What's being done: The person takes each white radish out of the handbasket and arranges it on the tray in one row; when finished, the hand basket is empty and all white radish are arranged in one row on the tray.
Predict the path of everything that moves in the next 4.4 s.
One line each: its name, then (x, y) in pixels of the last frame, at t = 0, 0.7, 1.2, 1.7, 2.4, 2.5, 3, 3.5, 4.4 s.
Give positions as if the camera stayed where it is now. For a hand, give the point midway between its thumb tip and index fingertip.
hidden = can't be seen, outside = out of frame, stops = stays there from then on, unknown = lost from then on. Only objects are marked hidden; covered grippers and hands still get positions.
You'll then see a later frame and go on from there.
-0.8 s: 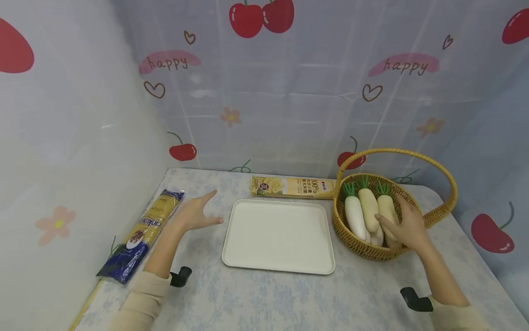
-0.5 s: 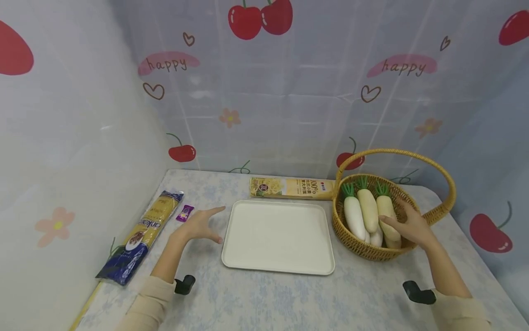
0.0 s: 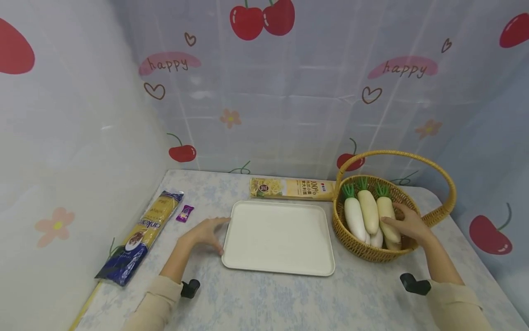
cream-white radish with green top: (388, 219) (389, 219) (389, 220) (390, 222) (371, 233) (367, 234) (349, 236) (326, 234) (282, 232)

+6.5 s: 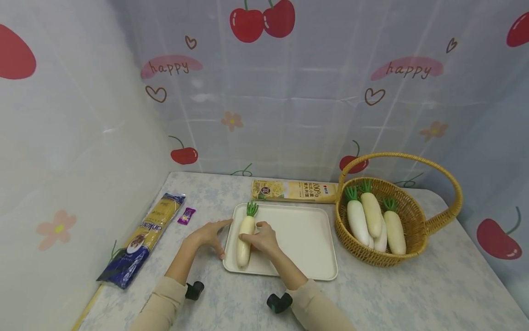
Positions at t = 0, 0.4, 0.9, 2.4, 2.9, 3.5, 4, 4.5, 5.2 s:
right hand: (251, 230) (252, 232) (256, 233) (250, 235) (255, 234) (300, 225) (345, 210) (373, 201) (378, 207)

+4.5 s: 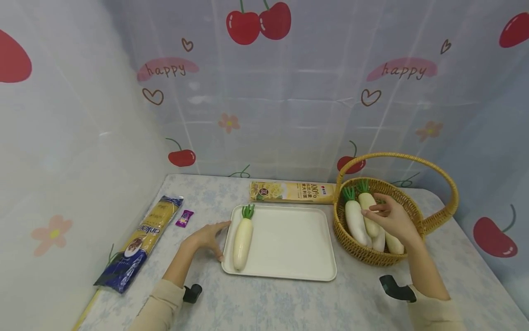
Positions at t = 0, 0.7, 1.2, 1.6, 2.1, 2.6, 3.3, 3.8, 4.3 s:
right hand: (371, 201) (376, 207) (373, 211) (374, 210) (375, 213) (377, 212) (379, 215) (380, 216) (383, 213)

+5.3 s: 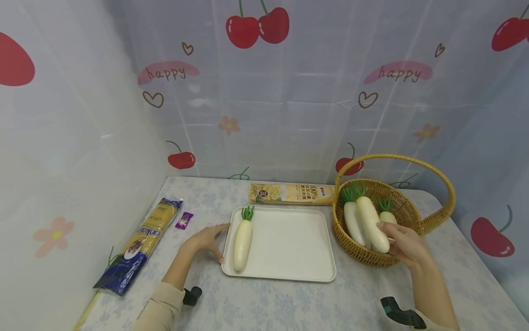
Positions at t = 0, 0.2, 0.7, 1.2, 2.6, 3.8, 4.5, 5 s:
cream-white radish with green top: (371, 224) (370, 228) (363, 235) (355, 233) (315, 231) (287, 238) (277, 243) (271, 245)
right hand: (377, 224) (376, 227) (371, 231) (361, 230) (323, 229) (294, 237) (284, 242) (276, 243)

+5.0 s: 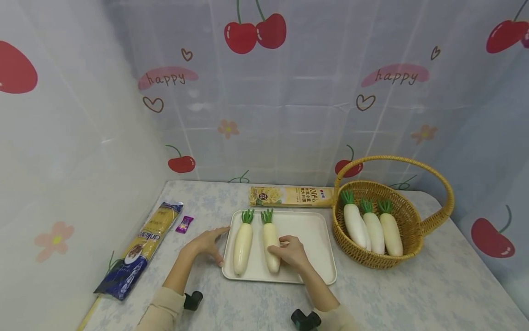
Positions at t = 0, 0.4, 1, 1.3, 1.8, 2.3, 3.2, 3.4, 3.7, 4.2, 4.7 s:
cream-white radish with green top: (271, 247) (268, 248) (264, 248) (263, 248) (261, 248) stops
right hand: (276, 245) (271, 246) (269, 245) (268, 244) (266, 243) (264, 242) (266, 244) (265, 244) (264, 246) (264, 244) (268, 243)

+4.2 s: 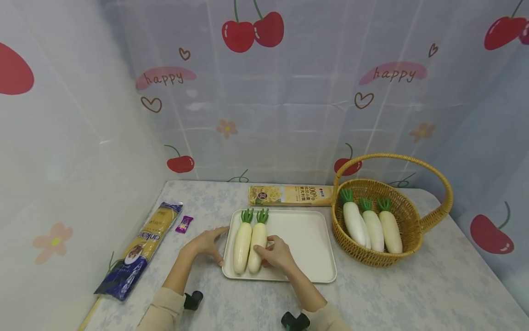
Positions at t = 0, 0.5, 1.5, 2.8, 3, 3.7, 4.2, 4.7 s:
right hand: (264, 243) (268, 242) (297, 228) (361, 206) (361, 208) (356, 215) stops

